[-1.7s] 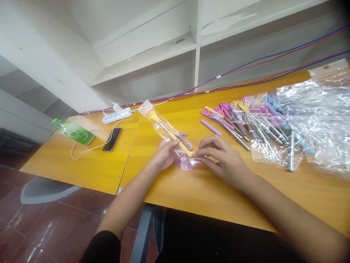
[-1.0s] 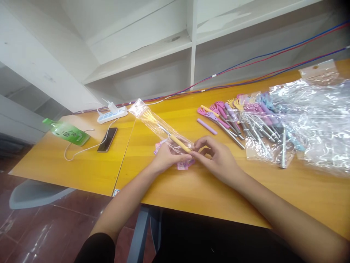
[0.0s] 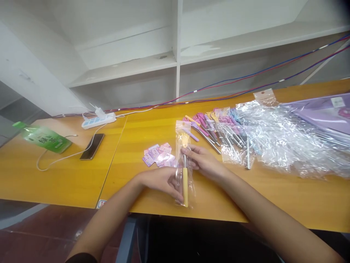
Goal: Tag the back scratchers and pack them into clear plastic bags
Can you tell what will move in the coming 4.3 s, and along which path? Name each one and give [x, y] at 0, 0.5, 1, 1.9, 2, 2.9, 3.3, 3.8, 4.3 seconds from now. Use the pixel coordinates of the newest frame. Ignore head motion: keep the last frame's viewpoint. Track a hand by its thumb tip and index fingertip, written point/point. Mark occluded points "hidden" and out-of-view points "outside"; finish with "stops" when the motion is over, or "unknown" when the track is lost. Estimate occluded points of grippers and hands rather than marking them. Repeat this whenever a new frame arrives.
yellow back scratcher in clear bag: [185, 167] [165, 174] [154, 172] [160, 186] [160, 188] [167, 188] [165, 190] [162, 191] [160, 188]
pink paper tag: hidden hidden [172, 166] [173, 156] [175, 157] [175, 159] [177, 155] [179, 153] [182, 156]
left hand: [183, 206]/[188, 190] [172, 152]/[167, 139] [161, 142]/[156, 130] [170, 151]/[171, 144] [171, 152]/[173, 145] [171, 149]/[171, 146] [171, 150]/[173, 158] [175, 153]/[173, 146] [174, 153]/[174, 154]
right hand: [182, 149]/[186, 155] [171, 167]/[171, 168] [170, 173]/[169, 162] [181, 159]/[179, 163] [180, 160]/[178, 164] [180, 163]/[177, 166] [180, 160]/[182, 166] [183, 155]/[182, 155] [176, 158]/[176, 156]

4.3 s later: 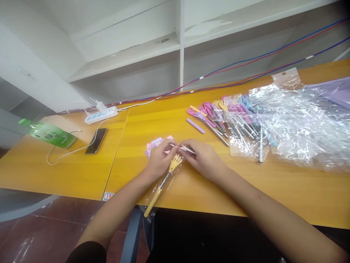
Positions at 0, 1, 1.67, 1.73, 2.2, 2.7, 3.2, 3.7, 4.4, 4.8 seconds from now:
yellow back scratcher in clear bag: [163, 183] [162, 185] [164, 187] [164, 186] [169, 187] [172, 190] [174, 187] [173, 188] stops
pink paper tag: [186, 149] [190, 138] [190, 134] [190, 134] [185, 139] [200, 128] [185, 137] [180, 148] stops
left hand: [177, 147]/[177, 147] [177, 151]/[181, 136] [179, 149]/[181, 134] [179, 149]/[181, 134] [179, 148]/[178, 130] [180, 151]/[184, 137] [180, 153]/[183, 135] [174, 150]/[181, 134] [178, 151]/[180, 131] [180, 152]/[179, 131]
right hand: [179, 152]/[179, 149] [193, 139]/[192, 140] [193, 135]/[195, 135] [193, 135]/[196, 135] [188, 137]/[192, 139] [201, 131]/[204, 133] [192, 137]/[192, 138] [186, 146]/[183, 142] [186, 148]/[180, 143] [184, 146]/[186, 134]

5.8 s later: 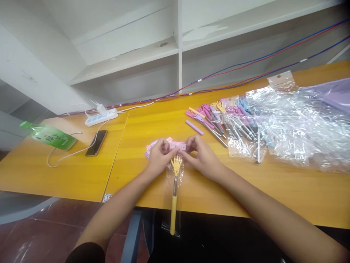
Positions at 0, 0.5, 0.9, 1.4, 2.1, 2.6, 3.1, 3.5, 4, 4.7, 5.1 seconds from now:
yellow back scratcher in clear bag: [175, 189] [178, 183] [177, 178] [242, 160] outside stops
pink paper tag: [177, 146] [174, 142] [167, 137] [219, 125] outside hidden hidden hidden hidden hidden hidden
purple handle grip: [194, 127] [194, 127] [194, 127] [194, 127] [194, 127] [194, 127] [194, 127] [194, 127] [190, 126] [160, 142] [170, 141]
purple-headed telescopic back scratcher: hidden hidden hidden hidden hidden hidden hidden hidden [197, 122] [176, 152] [216, 122]
left hand: [179, 148]/[165, 151] [173, 145]/[163, 146] [165, 139]/[157, 145] [166, 141]/[164, 148] [166, 143]/[166, 146] [163, 144]/[165, 146] [165, 146]/[167, 147] [167, 148]/[169, 149] [165, 147]/[169, 148] [172, 141]/[173, 146] [168, 145]/[175, 142]
right hand: [180, 151]/[189, 148] [186, 145]/[187, 141] [173, 178]/[176, 174] [237, 153]/[232, 151] [286, 112]/[273, 114] [241, 110]/[235, 111] [200, 131]/[201, 127] [212, 130]/[215, 127] [201, 125]/[197, 123] [169, 154]/[171, 157] [218, 114]/[208, 124]

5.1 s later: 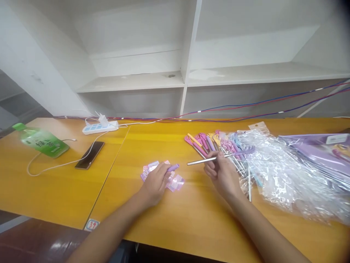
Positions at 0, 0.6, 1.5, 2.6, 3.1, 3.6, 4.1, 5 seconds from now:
purple handle grip: [171, 169] [173, 172] [174, 176] [166, 174] [166, 173] [166, 175] [167, 174] hidden
purple-headed telescopic back scratcher: [216, 158] [209, 165] [197, 171] [187, 171] [187, 170] [183, 173] [180, 173] [192, 150]
left hand: [169, 172]/[175, 169] [172, 174]/[180, 167] [173, 178]/[179, 173] [172, 176]/[170, 174] [171, 175]/[172, 171] [172, 178]/[175, 173] [172, 176]/[171, 176] [123, 147]/[117, 152]
right hand: [218, 151]/[209, 158] [213, 158]/[208, 165] [199, 166]/[189, 173] [198, 173]/[194, 170] [203, 168]/[199, 167] [194, 171]/[193, 173] [184, 175]/[185, 172] [282, 151]/[293, 161]

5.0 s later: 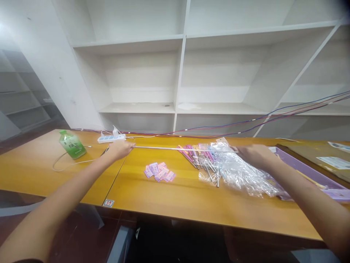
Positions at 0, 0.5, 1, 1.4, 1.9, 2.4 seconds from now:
purple handle grip: hidden hidden hidden [150, 163] [138, 157] [119, 163]
purple-headed telescopic back scratcher: [180, 149] [183, 163] [177, 162] [175, 166] [178, 164] [188, 171]
left hand: [138, 146]/[131, 150] [136, 158]/[132, 161] [164, 163]/[163, 164] [171, 168]/[169, 170] [150, 161]/[150, 163] [132, 163]/[132, 167]
right hand: [229, 149]/[237, 156] [233, 165]/[240, 172] [191, 162]/[189, 164] [180, 166]/[179, 168] [198, 168]/[199, 172] unknown

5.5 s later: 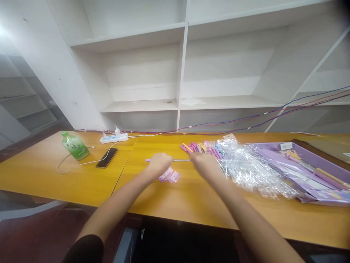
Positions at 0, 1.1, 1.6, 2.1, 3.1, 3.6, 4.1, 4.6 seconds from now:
purple handle grip: [151, 161] [167, 165] [167, 164] [168, 164] [168, 164] [168, 163] [168, 162] [178, 168]
purple-headed telescopic back scratcher: [182, 161] [180, 161] [178, 158] [179, 158] [179, 158] [178, 156] [174, 151] [184, 159]
clear plastic bag: hidden hidden hidden [214, 163] [213, 165] [241, 134] [183, 162] [177, 172]
left hand: [165, 164]/[165, 165] [170, 164]/[169, 166] [170, 165]/[168, 165] [171, 165]/[170, 164] [171, 164]/[170, 166] [170, 163]/[170, 165] [175, 166]/[171, 155] [178, 169]/[179, 175]
right hand: [198, 160]/[196, 163] [190, 161]/[189, 156] [196, 164]/[201, 157] [207, 159]/[217, 157] [211, 153]/[211, 152] [230, 142]/[226, 142] [185, 157]/[185, 158] [178, 160]/[178, 166]

